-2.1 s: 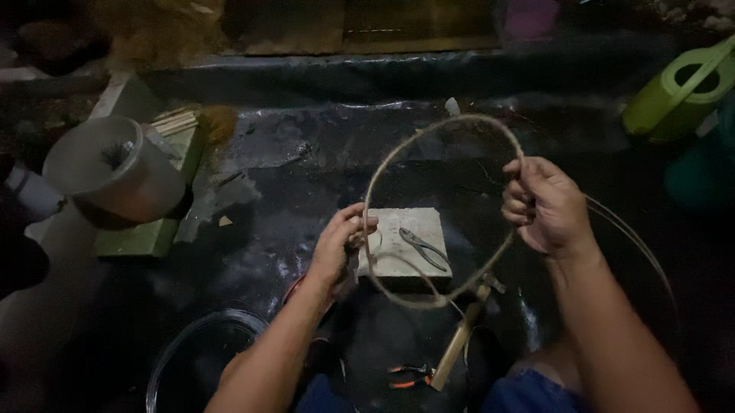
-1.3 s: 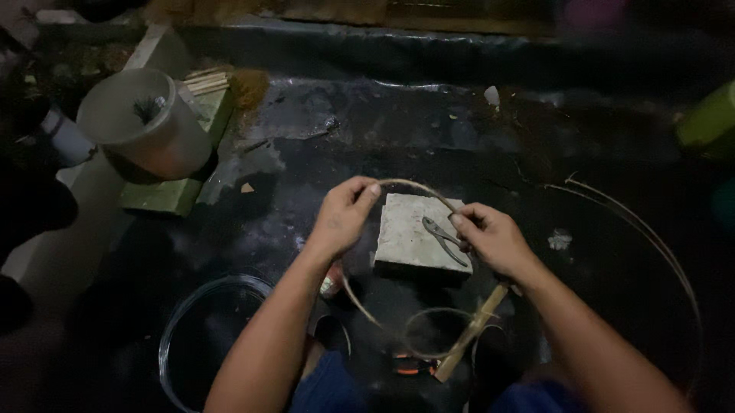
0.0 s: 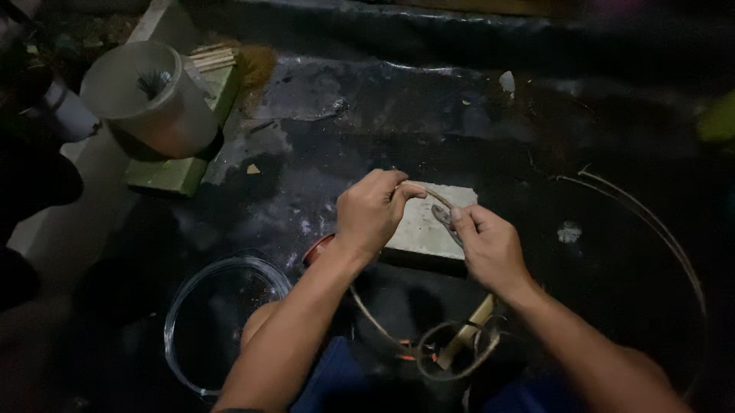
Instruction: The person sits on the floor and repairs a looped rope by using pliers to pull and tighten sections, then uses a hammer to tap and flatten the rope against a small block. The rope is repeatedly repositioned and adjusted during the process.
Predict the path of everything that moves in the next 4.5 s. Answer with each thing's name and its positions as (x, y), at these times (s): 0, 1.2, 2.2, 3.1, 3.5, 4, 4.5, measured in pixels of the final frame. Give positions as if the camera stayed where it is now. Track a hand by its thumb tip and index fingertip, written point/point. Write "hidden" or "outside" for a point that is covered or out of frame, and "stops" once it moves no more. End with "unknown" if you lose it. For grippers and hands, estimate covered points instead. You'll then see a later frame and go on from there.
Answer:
twine-wrapped rope loop: (423, 279) (422, 265) (427, 267) (434, 291) (430, 280) (435, 287) (428, 294)
left hand: (418, 186)/(406, 179) (404, 166)/(398, 168) (408, 172)/(409, 171) (449, 209)/(448, 197) (434, 194)/(437, 191) (448, 216)/(446, 210) (429, 206)/(420, 217)
right hand: (454, 208)/(449, 228) (470, 196)/(473, 220) (477, 197)/(473, 223) (455, 204)/(451, 224) (473, 198)/(476, 220) (465, 204)/(464, 225) (474, 209)/(474, 234)

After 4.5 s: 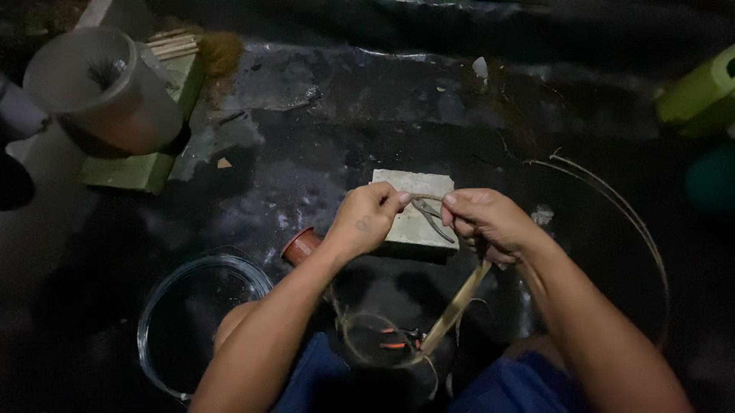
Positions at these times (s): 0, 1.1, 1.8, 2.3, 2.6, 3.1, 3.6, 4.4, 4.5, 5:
twine-wrapped rope loop: (408, 283) (394, 265) (408, 275) (403, 277) (401, 273) (399, 277) (395, 281) (397, 257) (397, 261) (392, 269)
left hand: (406, 195)/(397, 206) (384, 177)/(380, 191) (405, 197)/(395, 213) (402, 196)/(385, 221) (400, 199)/(387, 222) (395, 200)/(378, 218) (398, 204)/(379, 224) (388, 194)/(379, 211) (389, 191)/(378, 208) (389, 198)/(380, 213)
right hand: (451, 196)/(452, 221) (454, 193)/(460, 228) (453, 194)/(464, 222) (451, 197)/(466, 229) (454, 195)/(467, 221) (456, 201)/(469, 229) (441, 205)/(458, 234) (464, 200)/(458, 224) (459, 197)/(457, 224) (451, 208)/(443, 231)

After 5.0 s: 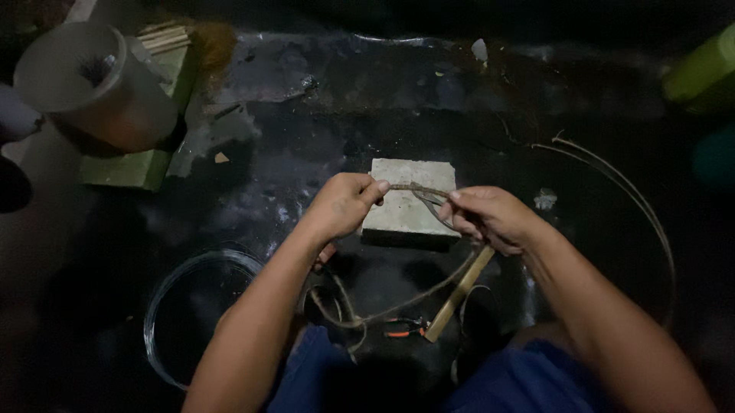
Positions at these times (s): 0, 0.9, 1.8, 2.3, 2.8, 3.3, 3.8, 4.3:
twine-wrapped rope loop: (394, 256) (396, 258) (401, 247) (416, 175) (445, 178) (406, 182) (434, 176) (367, 185)
left hand: (388, 183)/(380, 200) (390, 186)/(384, 201) (372, 173)/(372, 181) (330, 133)/(343, 140) (451, 300)/(449, 233) (462, 300)/(463, 271) (482, 288)/(470, 281) (460, 252)/(447, 248)
right hand: (452, 191)/(445, 215) (448, 182)/(441, 200) (457, 179)/(458, 206) (510, 138)/(487, 141) (559, 129)/(528, 131) (524, 152)/(496, 163) (555, 136)/(536, 164) (456, 186)/(452, 183)

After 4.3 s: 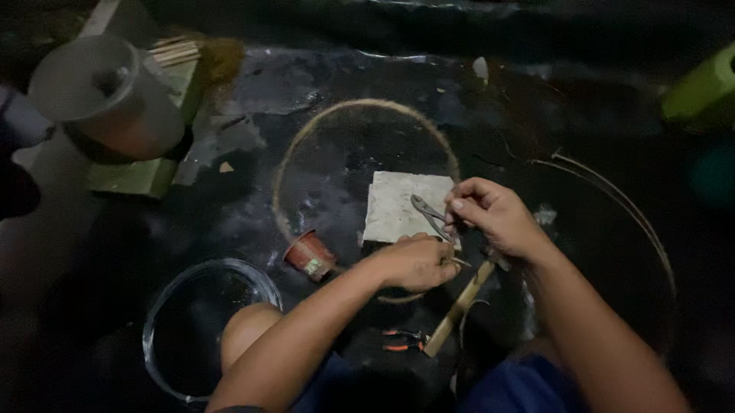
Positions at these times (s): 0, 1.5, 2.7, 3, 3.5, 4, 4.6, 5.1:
twine-wrapped rope loop: (367, 201) (442, 81) (409, 131) (408, 127) (417, 128) (431, 171) (357, 174) (369, 198)
left hand: (458, 269)/(446, 264) (361, 148)/(377, 145) (320, 137)/(338, 142) (308, 133)/(336, 136) (323, 144)/(339, 129) (405, 251)/(358, 165) (350, 222)/(304, 174) (355, 245)/(318, 191)
right hand: (455, 204)/(450, 201) (511, 133)/(502, 116) (481, 157)/(472, 149) (482, 153)/(477, 139) (499, 147)/(493, 133) (486, 124)/(479, 126) (452, 182)/(453, 180) (421, 238)/(438, 219)

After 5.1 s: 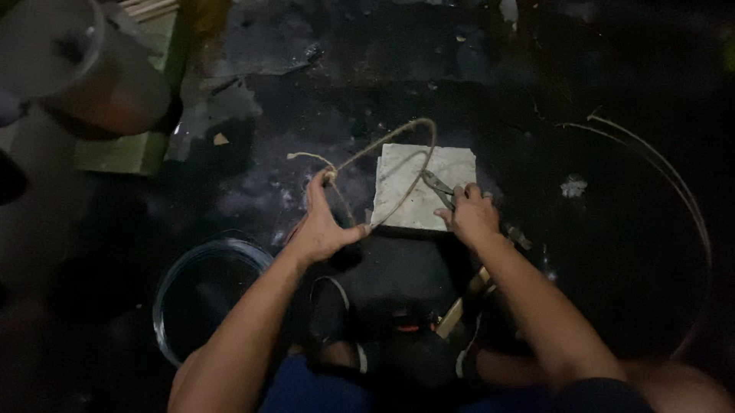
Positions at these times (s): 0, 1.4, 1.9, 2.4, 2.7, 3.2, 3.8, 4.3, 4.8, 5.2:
twine-wrapped rope loop: (382, 174) (400, 178) (417, 177) (417, 179) (417, 177) (418, 177) (413, 181) (425, 177) (431, 176) (431, 175)
gray metal pliers: (442, 192) (420, 288) stops
wooden-handled hammer: (472, 288) (500, 276) (459, 234) (453, 222) (453, 228) (456, 221) (456, 230) (458, 225) (468, 213) (458, 228)
left hand: (367, 229)/(323, 167) (382, 230)/(342, 163) (393, 228)/(365, 154) (389, 236)/(359, 164) (390, 233)/(360, 160) (390, 233)/(363, 158) (389, 231)/(360, 157) (403, 228)/(375, 152) (416, 222)/(385, 144) (417, 219)/(384, 143)
right hand: (440, 213)/(459, 191) (501, 252)/(504, 262) (459, 241)/(464, 235) (453, 233)/(462, 234) (454, 234)/(462, 233) (457, 232)/(463, 230) (456, 236)/(466, 235) (459, 234)/(469, 236) (469, 228)/(476, 228) (462, 235)/(467, 231)

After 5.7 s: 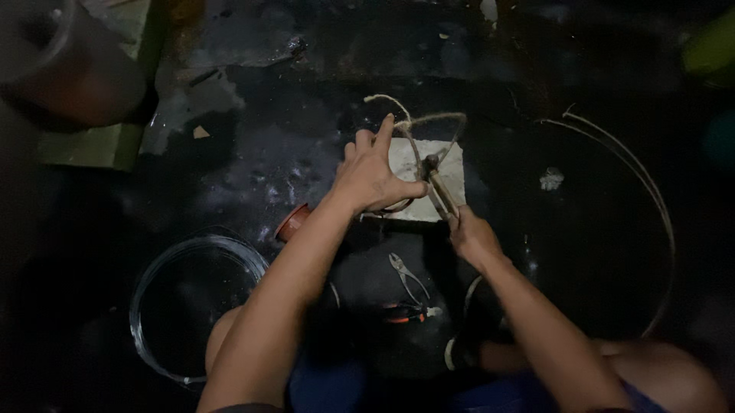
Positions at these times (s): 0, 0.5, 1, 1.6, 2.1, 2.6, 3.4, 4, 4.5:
twine-wrapped rope loop: (423, 157) (402, 172) (396, 175) (392, 181) (394, 179) (395, 178) (393, 185) (401, 179) (417, 177)
wooden-handled hammer: (450, 206) (450, 215) (437, 226) (436, 221) (435, 217) (436, 211) (435, 219) stops
left hand: (422, 195)/(388, 117) (399, 221)/(362, 146) (391, 220)/(348, 148) (389, 239)/(344, 166) (392, 237)/(350, 164) (392, 236)/(347, 162) (394, 221)/(349, 148) (413, 205)/(364, 134) (443, 207)/(393, 129)
right hand: (449, 216)/(454, 214) (447, 225)/(452, 223) (433, 232)/(441, 233) (432, 229)/(441, 227) (433, 228)/(442, 228) (435, 223)/(444, 222) (436, 232)/(441, 228) (433, 234)/(440, 233) (433, 234)/(440, 227)

